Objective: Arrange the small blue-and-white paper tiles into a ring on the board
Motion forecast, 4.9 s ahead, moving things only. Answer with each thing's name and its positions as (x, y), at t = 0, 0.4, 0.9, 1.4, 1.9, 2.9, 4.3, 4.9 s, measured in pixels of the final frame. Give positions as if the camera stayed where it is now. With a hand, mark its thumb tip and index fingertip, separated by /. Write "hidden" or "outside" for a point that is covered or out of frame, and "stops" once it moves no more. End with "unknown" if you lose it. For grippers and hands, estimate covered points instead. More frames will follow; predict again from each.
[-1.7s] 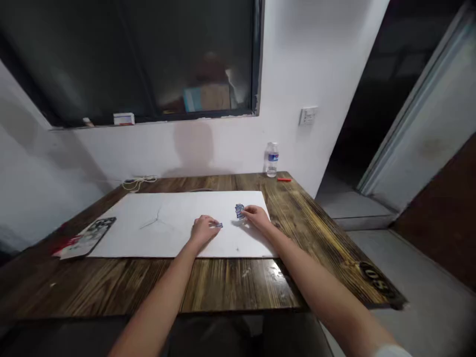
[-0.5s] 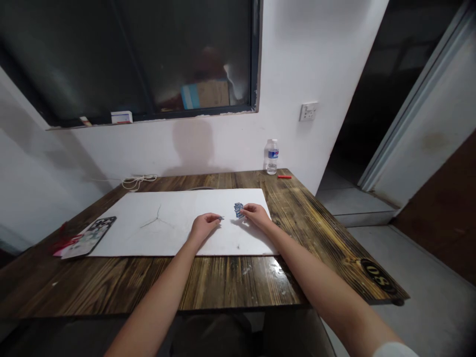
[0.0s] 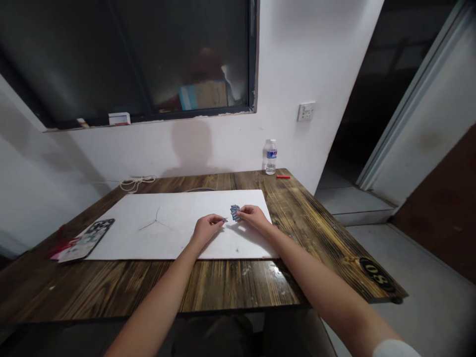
bunch of small blue-and-white paper tiles: (235, 212) (230, 216) (230, 217) (230, 215) (229, 213) (226, 221) (219, 214) (217, 213)
left hand: (224, 223)/(224, 220) (224, 222)/(226, 219) (227, 218)/(225, 218) (227, 222)/(226, 217) (226, 219)/(222, 209) (229, 228)/(232, 219) (221, 215)/(222, 211) (219, 214)/(220, 210)
right hand: (236, 213)/(239, 216) (231, 217)/(234, 218) (230, 218)/(233, 219) (231, 217)/(233, 218) (232, 214)/(234, 215) (229, 221)/(230, 226) (227, 224)/(227, 226) (232, 246)/(230, 239)

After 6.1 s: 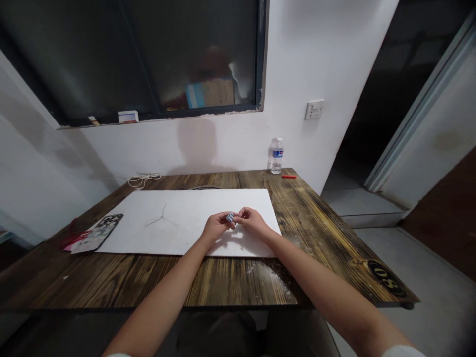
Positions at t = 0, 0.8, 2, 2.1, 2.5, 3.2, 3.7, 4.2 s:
left hand: (236, 222)/(238, 216) (232, 218)/(236, 218) (230, 221)/(232, 219) (230, 220)/(232, 219) (234, 221)/(234, 221) (233, 220)/(233, 221) (227, 213)/(227, 211) (227, 214)/(228, 212)
right hand: (232, 219)/(240, 218) (235, 218)/(234, 216) (236, 222)/(235, 223) (237, 221)/(235, 222) (237, 217)/(237, 219) (236, 221)/(236, 221) (239, 218)/(240, 219) (242, 217)/(242, 216)

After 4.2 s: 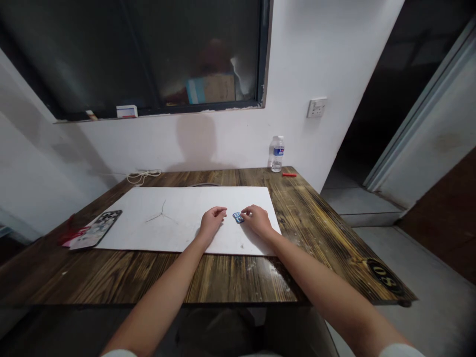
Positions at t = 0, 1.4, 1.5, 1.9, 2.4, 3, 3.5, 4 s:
left hand: (227, 212)/(227, 210) (222, 209)/(223, 209) (222, 209)/(223, 209) (222, 209)/(223, 209) (222, 210)/(223, 209) (222, 209)/(223, 209) (222, 209)/(223, 209) (233, 219)/(234, 218)

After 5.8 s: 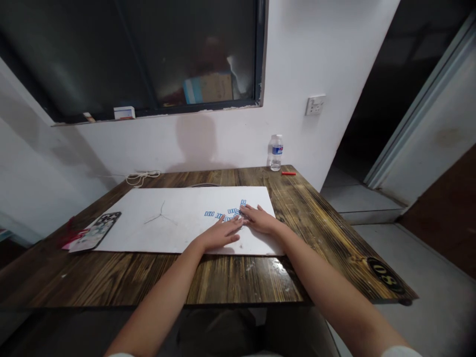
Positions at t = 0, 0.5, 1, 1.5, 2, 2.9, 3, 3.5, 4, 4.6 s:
bunch of small blue-and-white paper tiles: (229, 213) (232, 216) (230, 208) (242, 208) (228, 207) (234, 205) (233, 206) (234, 206) (226, 209) (228, 208)
left hand: (241, 238)/(247, 222) (220, 211)/(221, 205) (235, 238)/(236, 213) (210, 211)/(212, 207) (229, 218)/(230, 211) (233, 229)/(238, 219) (229, 221)/(226, 209) (231, 229)/(236, 220) (221, 214)/(214, 205) (221, 206)/(215, 206)
right hand: (243, 222)/(238, 210) (228, 251)/(214, 239) (239, 217)/(232, 214) (229, 238)/(220, 230) (232, 229)/(226, 216) (237, 230)/(236, 212) (232, 239)/(228, 219) (235, 228)/(230, 216) (239, 226)/(233, 217) (239, 226)/(236, 209)

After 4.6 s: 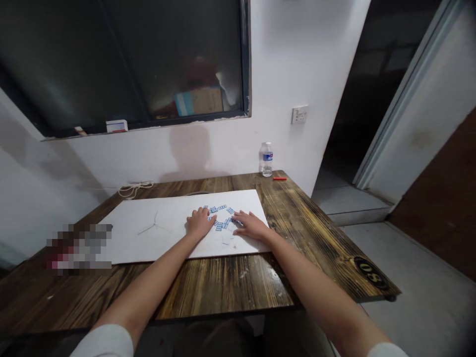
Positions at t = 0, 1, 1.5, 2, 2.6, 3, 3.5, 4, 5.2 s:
left hand: (215, 215)/(209, 215) (223, 253)/(233, 243) (217, 236)/(215, 221) (219, 236)/(214, 220) (211, 212)/(203, 206) (230, 222)/(229, 208) (227, 253)/(235, 240) (227, 245)/(224, 226) (227, 221)/(228, 215)
right hand: (234, 234)/(230, 218) (234, 226)/(231, 228) (239, 228)/(235, 221) (234, 234)/(234, 218) (228, 229)/(229, 215) (229, 236)/(230, 219) (235, 240)/(231, 232) (233, 234)/(230, 219) (238, 229)/(235, 220)

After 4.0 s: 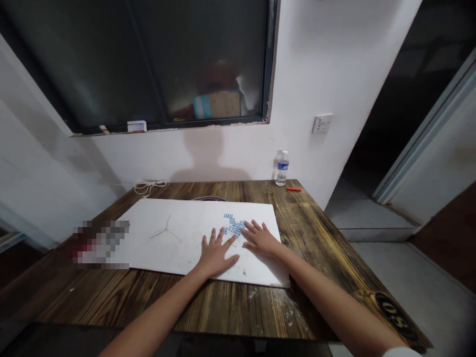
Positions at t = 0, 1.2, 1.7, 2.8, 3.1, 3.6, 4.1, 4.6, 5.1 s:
bunch of small blue-and-white paper tiles: (234, 226) (241, 231) (240, 229) (239, 231) (240, 229) (242, 229) (242, 228) (243, 227) (245, 227)
left hand: (237, 256)/(235, 236) (238, 232)/(239, 225) (237, 236)/(237, 232) (238, 238)/(238, 232) (241, 241)/(238, 225) (241, 239)/(241, 230) (240, 242)/(238, 226) (226, 226)/(226, 221) (234, 231)/(233, 224)
right hand: (244, 245)/(241, 229) (250, 241)/(246, 231) (249, 240)/(249, 234) (256, 241)/(253, 233) (253, 254)/(250, 232) (253, 258)/(246, 241) (247, 262)/(238, 245) (245, 266)/(237, 248) (243, 273)/(232, 251)

